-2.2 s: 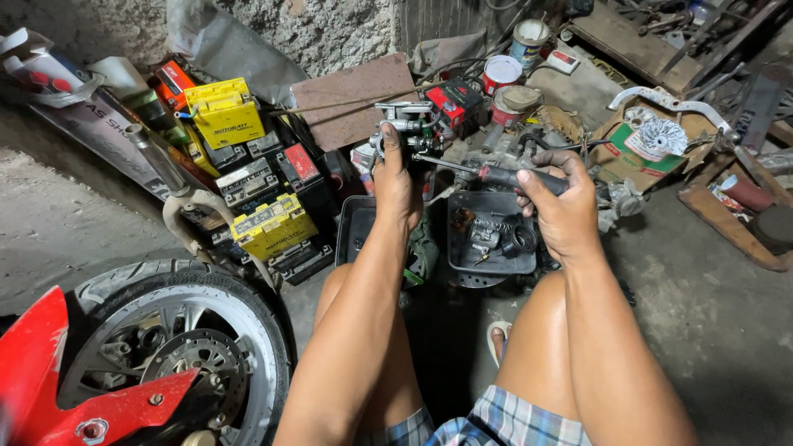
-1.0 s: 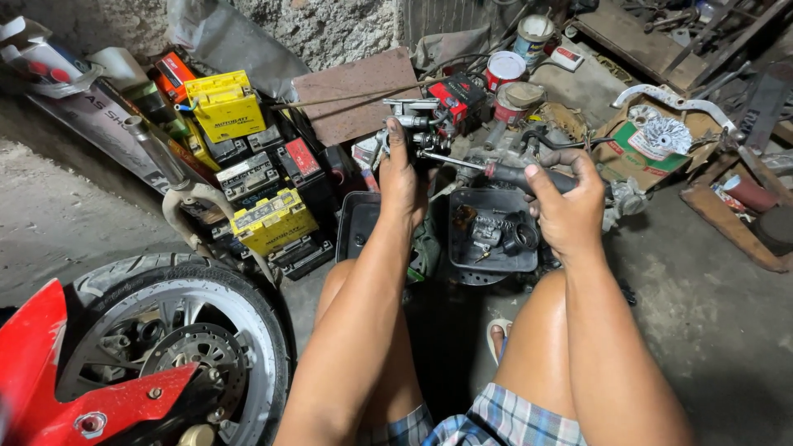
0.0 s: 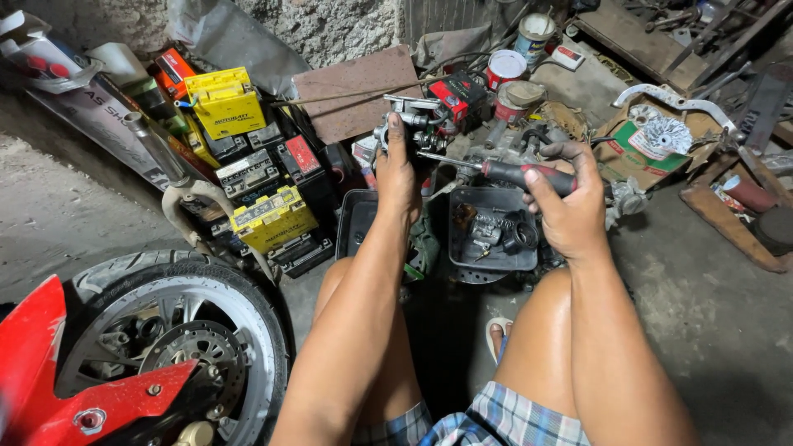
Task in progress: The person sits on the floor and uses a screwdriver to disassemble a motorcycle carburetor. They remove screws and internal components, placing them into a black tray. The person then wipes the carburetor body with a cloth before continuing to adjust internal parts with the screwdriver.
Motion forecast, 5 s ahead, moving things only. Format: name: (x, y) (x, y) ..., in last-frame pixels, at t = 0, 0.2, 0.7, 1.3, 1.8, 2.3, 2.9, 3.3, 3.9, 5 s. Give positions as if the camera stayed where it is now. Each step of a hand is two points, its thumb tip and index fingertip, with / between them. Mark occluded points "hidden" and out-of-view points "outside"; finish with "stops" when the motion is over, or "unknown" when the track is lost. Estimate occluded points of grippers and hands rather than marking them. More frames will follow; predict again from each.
left hand: (393, 118)/(398, 139) (392, 114)/(397, 139) (389, 118)/(390, 139) (390, 112)/(390, 141) (393, 118)/(385, 150) (389, 116)/(386, 145) (394, 116)/(390, 146) (395, 114)/(384, 148) (390, 122)/(377, 154) (389, 116)/(377, 138)
right hand: (532, 172)/(547, 155) (532, 175)/(552, 156) (537, 170)/(549, 153) (535, 174)/(540, 158) (541, 171)/(550, 153) (541, 167)/(534, 163) (542, 163)/(544, 151) (540, 163)/(550, 154) (551, 143)/(538, 154) (543, 142)/(537, 146)

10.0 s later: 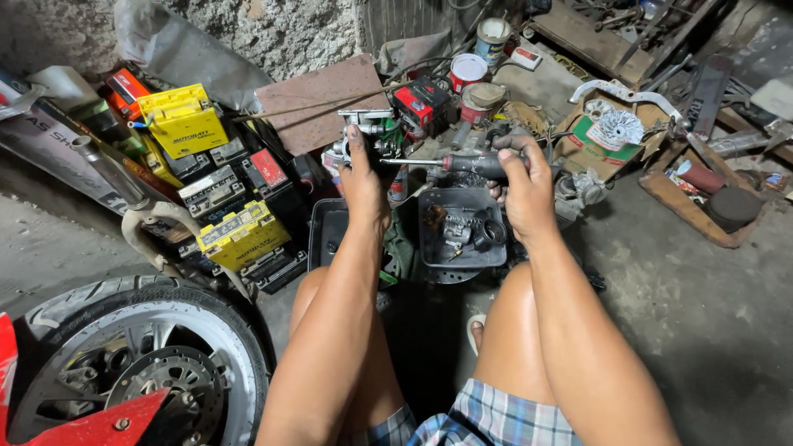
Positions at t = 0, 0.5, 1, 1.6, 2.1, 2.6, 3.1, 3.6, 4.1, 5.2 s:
right hand: (505, 149)/(498, 144) (497, 153)/(494, 144) (496, 157)/(500, 144) (494, 157)/(504, 143) (497, 156)/(505, 143) (498, 157)/(503, 146) (491, 158)/(500, 144) (494, 152)/(507, 135) (492, 157)/(494, 149) (510, 153)/(496, 151)

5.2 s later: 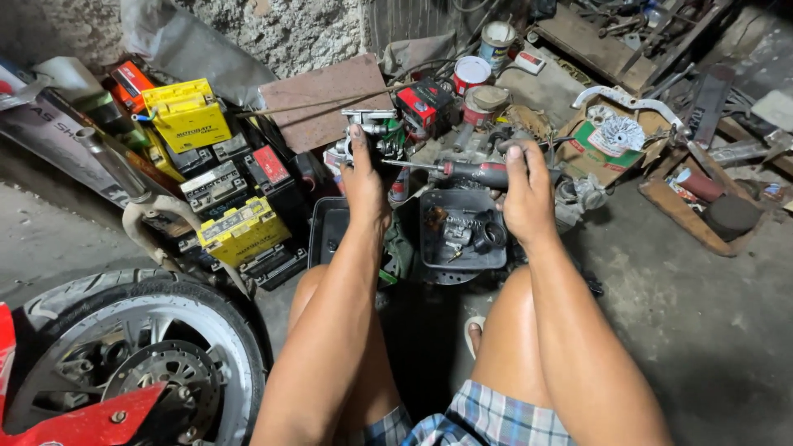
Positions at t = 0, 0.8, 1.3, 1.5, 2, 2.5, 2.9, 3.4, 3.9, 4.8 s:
right hand: (514, 152)/(500, 150) (494, 162)/(506, 147) (488, 166)/(501, 149) (505, 157)/(501, 150) (499, 159)/(499, 152) (487, 166)/(506, 142) (492, 166)/(492, 155) (488, 166)/(504, 145) (495, 160)/(506, 143) (493, 168)/(500, 152)

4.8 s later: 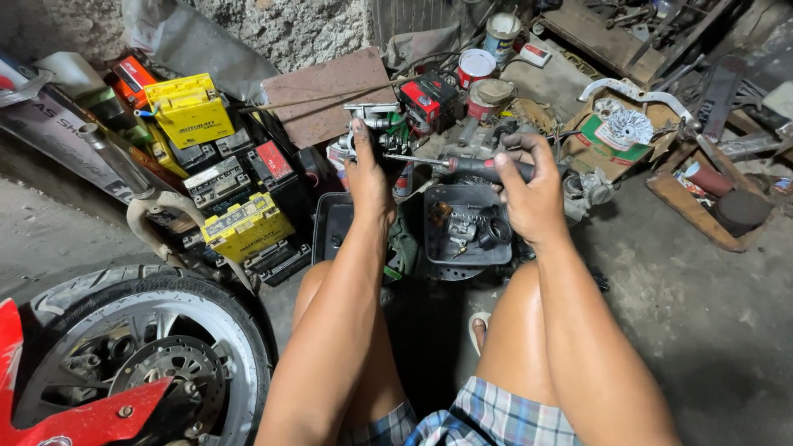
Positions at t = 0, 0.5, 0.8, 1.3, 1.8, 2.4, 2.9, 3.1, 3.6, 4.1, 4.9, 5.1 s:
right hand: (502, 160)/(508, 143) (521, 148)/(510, 145) (491, 164)/(512, 140) (495, 161)/(514, 141) (500, 165)/(513, 145) (508, 153)/(513, 144) (510, 152)/(514, 138) (495, 166)/(516, 138) (499, 161)/(510, 142) (509, 153)/(511, 148) (490, 167)/(507, 142) (504, 154)/(505, 145)

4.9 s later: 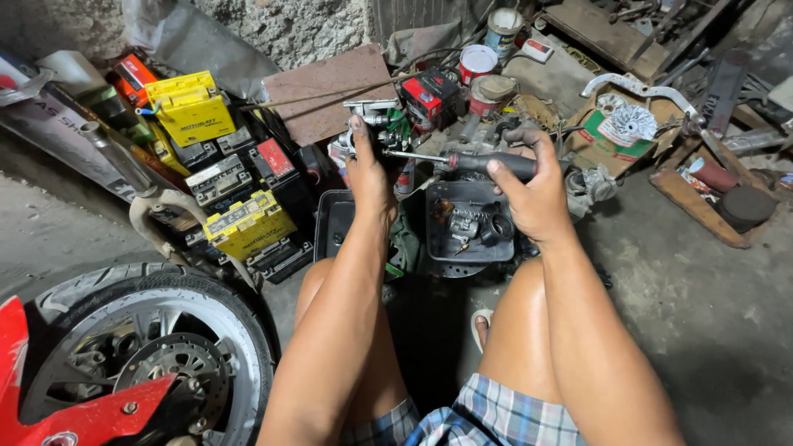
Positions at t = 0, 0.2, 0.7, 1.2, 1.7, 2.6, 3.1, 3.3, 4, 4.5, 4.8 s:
right hand: (492, 164)/(509, 138) (506, 150)/(507, 141) (512, 149)/(508, 145) (506, 152)/(518, 136) (516, 145)/(505, 157) (511, 147)/(506, 147) (501, 159)/(504, 146) (495, 159)/(503, 148) (510, 152)/(508, 148) (506, 150)/(506, 147) (513, 147)/(510, 146)

